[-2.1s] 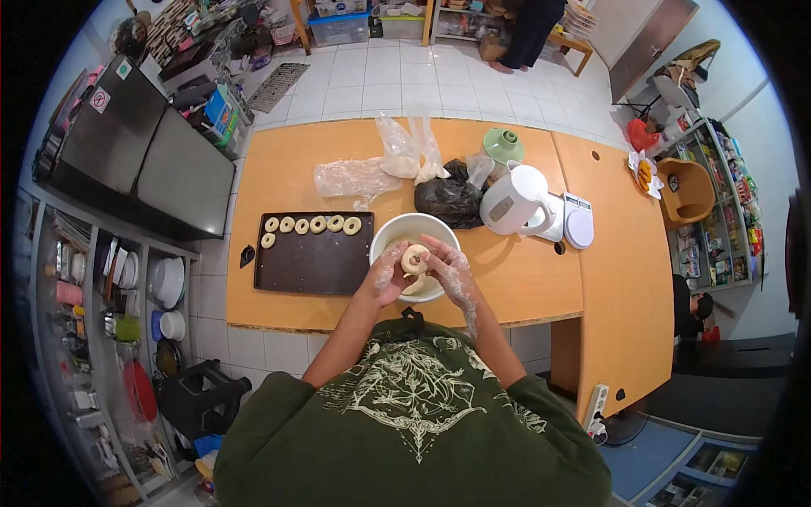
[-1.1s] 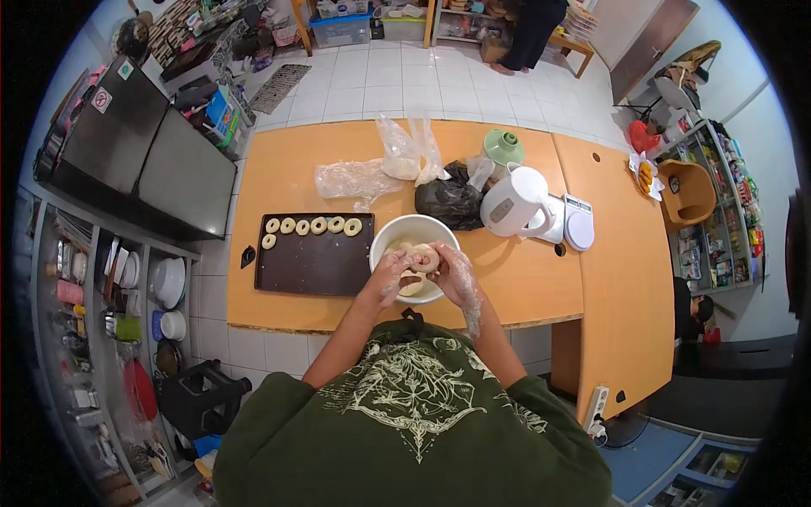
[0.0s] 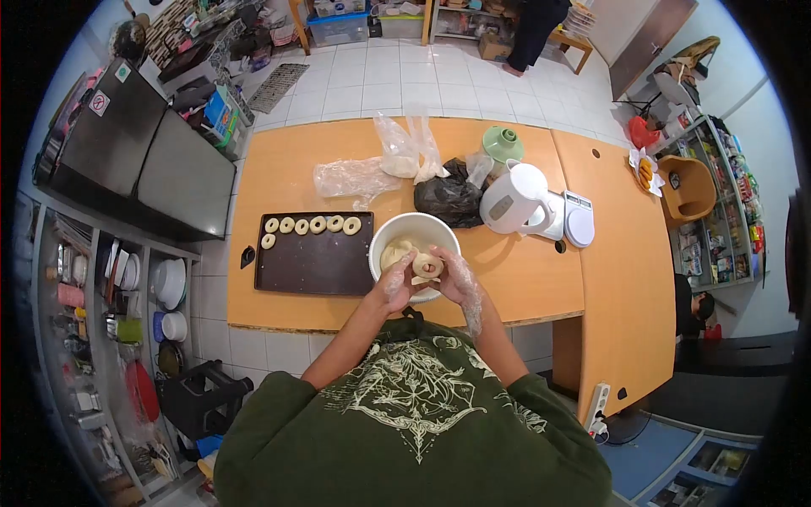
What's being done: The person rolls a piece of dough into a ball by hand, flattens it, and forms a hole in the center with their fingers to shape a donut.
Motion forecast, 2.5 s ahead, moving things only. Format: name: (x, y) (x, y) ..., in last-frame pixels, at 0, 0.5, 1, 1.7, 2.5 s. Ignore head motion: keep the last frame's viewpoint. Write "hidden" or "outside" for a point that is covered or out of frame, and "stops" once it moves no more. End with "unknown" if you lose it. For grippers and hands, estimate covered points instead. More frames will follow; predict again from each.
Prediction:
ring-shaped piece of dough: (427, 265) (412, 252) (417, 263) (412, 260) (420, 261)

